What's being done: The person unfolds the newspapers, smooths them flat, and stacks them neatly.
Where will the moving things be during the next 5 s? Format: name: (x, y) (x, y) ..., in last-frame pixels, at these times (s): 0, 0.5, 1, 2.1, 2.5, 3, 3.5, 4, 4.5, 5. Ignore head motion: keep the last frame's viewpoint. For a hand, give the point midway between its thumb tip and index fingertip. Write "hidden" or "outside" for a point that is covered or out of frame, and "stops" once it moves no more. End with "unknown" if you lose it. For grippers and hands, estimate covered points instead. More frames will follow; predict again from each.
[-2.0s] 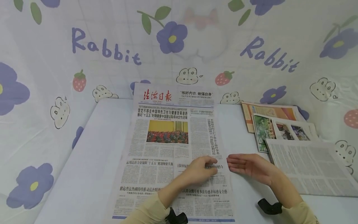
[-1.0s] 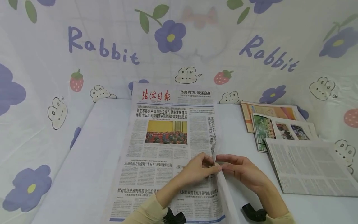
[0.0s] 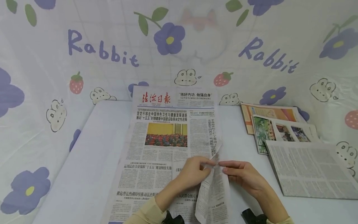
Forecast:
large newspaper with red masthead: (170, 154) (169, 155) (169, 155) (171, 156) (170, 156) (173, 155) (182, 155) (180, 155) (177, 156) (176, 155)
left hand: (213, 161) (211, 163) (211, 165) (210, 166) (207, 163) (192, 156) (167, 152) (152, 150) (141, 152) (139, 151)
right hand: (220, 161) (219, 163) (220, 163) (222, 163) (223, 163) (224, 163) (225, 162) (228, 161) stops

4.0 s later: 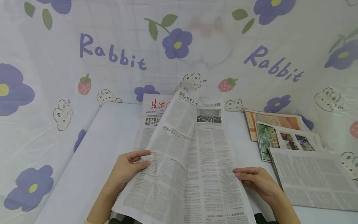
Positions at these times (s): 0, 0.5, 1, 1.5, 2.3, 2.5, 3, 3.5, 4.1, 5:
large newspaper with red masthead: (185, 159) (181, 160) (181, 159) (181, 159) (179, 160) (178, 159) (178, 159) (183, 160) (177, 160) (180, 160)
left hand: (157, 154) (146, 155) (144, 154) (145, 155) (130, 148) (124, 147) (121, 147) (119, 147) (109, 153) (91, 158)
right hand: (232, 166) (233, 168) (233, 167) (232, 168) (237, 165) (239, 165) (242, 164) (253, 164) (262, 160) (276, 166)

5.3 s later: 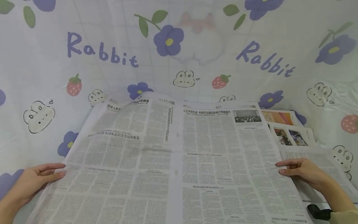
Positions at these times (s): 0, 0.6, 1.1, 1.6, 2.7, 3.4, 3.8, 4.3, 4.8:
left hand: (81, 163) (87, 153) (86, 154) (85, 154) (82, 154) (79, 153) (99, 145) (135, 153) (137, 154)
right hand: (270, 163) (270, 161) (268, 161) (266, 161) (266, 159) (266, 160) (266, 160) (266, 160) (278, 151)

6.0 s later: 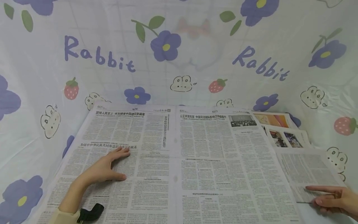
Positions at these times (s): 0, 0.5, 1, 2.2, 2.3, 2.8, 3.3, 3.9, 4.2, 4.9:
folded gray text newspaper: (308, 174) (303, 164) (301, 161) (303, 154) (304, 154) (306, 150) (300, 149) (292, 148) (284, 147) (272, 150)
right hand: (301, 189) (299, 181) (307, 173) (280, 162) (281, 162) (290, 156) unknown

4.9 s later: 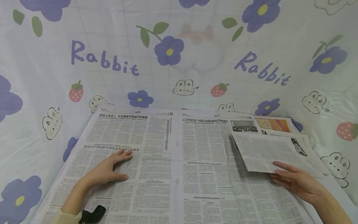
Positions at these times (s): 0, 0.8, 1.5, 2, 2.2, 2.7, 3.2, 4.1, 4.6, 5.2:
folded gray text newspaper: (274, 153) (272, 153) (242, 159) (227, 159) (222, 159) (210, 158) (205, 160) (179, 160) (177, 164) (173, 167)
right hand: (271, 161) (279, 159) (240, 167) (222, 167) (216, 166) (206, 165) (201, 166) (197, 169) (211, 163) (212, 164)

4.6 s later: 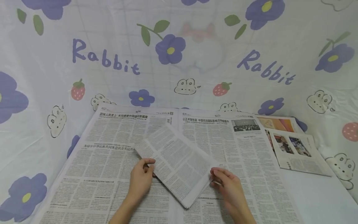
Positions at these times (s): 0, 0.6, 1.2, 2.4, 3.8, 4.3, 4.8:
folded gray text newspaper: (177, 163) (174, 166) (175, 169) (182, 170) (183, 167) (176, 168) (174, 167)
left hand: (159, 159) (155, 155) (155, 154) (157, 152) (182, 163) (192, 170) (194, 171)
right hand: (212, 163) (213, 164) (207, 169) (205, 170) (205, 170) (198, 171) (195, 171)

